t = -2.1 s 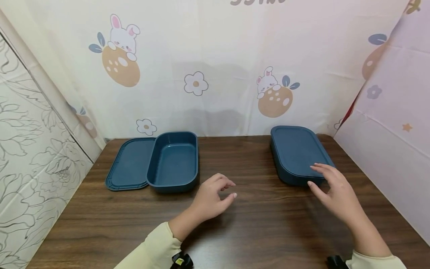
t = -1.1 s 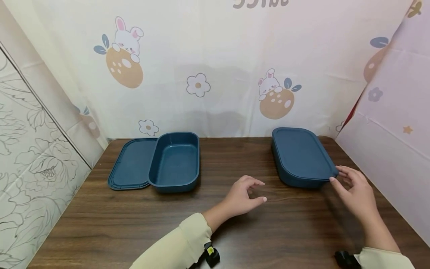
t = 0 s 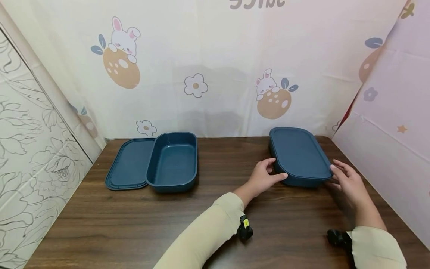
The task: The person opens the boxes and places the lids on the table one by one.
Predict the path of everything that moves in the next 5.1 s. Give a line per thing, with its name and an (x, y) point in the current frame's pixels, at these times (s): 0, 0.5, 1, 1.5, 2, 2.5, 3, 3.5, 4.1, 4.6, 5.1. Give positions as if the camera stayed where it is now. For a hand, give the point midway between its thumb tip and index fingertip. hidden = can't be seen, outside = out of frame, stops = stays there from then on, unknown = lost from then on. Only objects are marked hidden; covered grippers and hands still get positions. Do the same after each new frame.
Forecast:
blue plastic box: (298, 162) (299, 162) (297, 163) (294, 165) (291, 166) (288, 169) (286, 171) (283, 174) (278, 176) (273, 176) (265, 178)
blue plastic lid: (300, 152) (300, 153) (298, 154) (296, 156) (292, 157) (290, 160) (288, 162) (284, 165) (279, 167) (274, 167) (266, 169)
left hand: (289, 167) (287, 159) (286, 161) (283, 163) (278, 165) (276, 167) (273, 171) (269, 174) (263, 178) (256, 178) (248, 180)
right hand: (340, 163) (338, 158) (335, 161) (332, 164) (329, 167) (327, 169) (325, 172) (322, 175) (317, 178) (312, 178) (303, 181)

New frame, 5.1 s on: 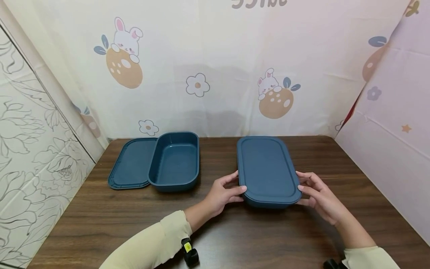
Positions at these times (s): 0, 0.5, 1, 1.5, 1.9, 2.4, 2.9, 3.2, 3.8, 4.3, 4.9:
blue plastic box: (267, 178) (259, 181) (251, 184) (246, 185) stops
blue plastic lid: (268, 169) (260, 172) (252, 175) (246, 176) stops
left hand: (250, 180) (242, 184) (234, 188) (229, 190) (228, 190) (227, 191) (226, 193) (224, 195) (219, 196) (224, 200) (236, 210)
right hand: (305, 180) (296, 183) (289, 186) (283, 187) (281, 187) (282, 186) (285, 186) (286, 187) (288, 190) (277, 195) (261, 207)

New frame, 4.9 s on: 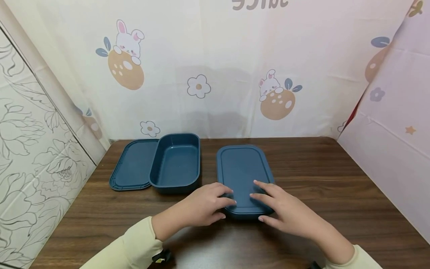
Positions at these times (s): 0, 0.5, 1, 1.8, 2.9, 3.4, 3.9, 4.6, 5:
blue plastic lid: (247, 179) (246, 178) (247, 178) (248, 175) (251, 174) (252, 173) (257, 171) (264, 167) (268, 163)
left hand: (237, 211) (237, 209) (237, 208) (240, 201) (221, 195) (221, 199) (224, 197) (230, 192) (229, 191)
right hand: (262, 208) (255, 212) (256, 213) (258, 206) (270, 203) (276, 203) (283, 201) (293, 200) (298, 199)

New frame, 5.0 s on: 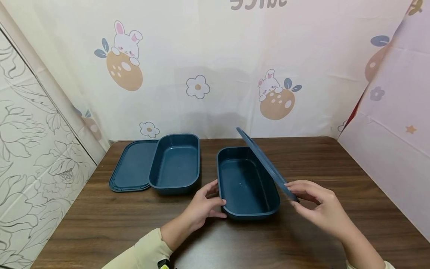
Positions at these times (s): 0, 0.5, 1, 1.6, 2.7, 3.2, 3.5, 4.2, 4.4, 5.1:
blue plastic box: (247, 183) (246, 183) (249, 181) (249, 179) (254, 169) (256, 164) (257, 162) (260, 159) stops
blue plastic lid: (267, 164) (277, 159) (289, 156) (297, 155) (309, 157) (304, 155) stops
left hand: (229, 191) (229, 191) (231, 189) (232, 188) (239, 178) (243, 171) (244, 169) (247, 163) stops
right hand: (298, 200) (306, 194) (315, 189) (323, 185) (332, 175) (325, 171) (325, 169) (322, 167) (321, 166) (337, 164)

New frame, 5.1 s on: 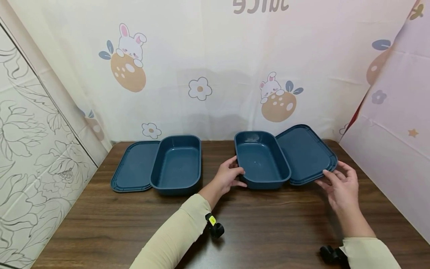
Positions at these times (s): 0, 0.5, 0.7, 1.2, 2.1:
blue plastic lid: (304, 154) (305, 159) (304, 161) (303, 163) (302, 164)
right hand: (338, 167) (338, 174) (339, 178) (343, 184) (326, 178)

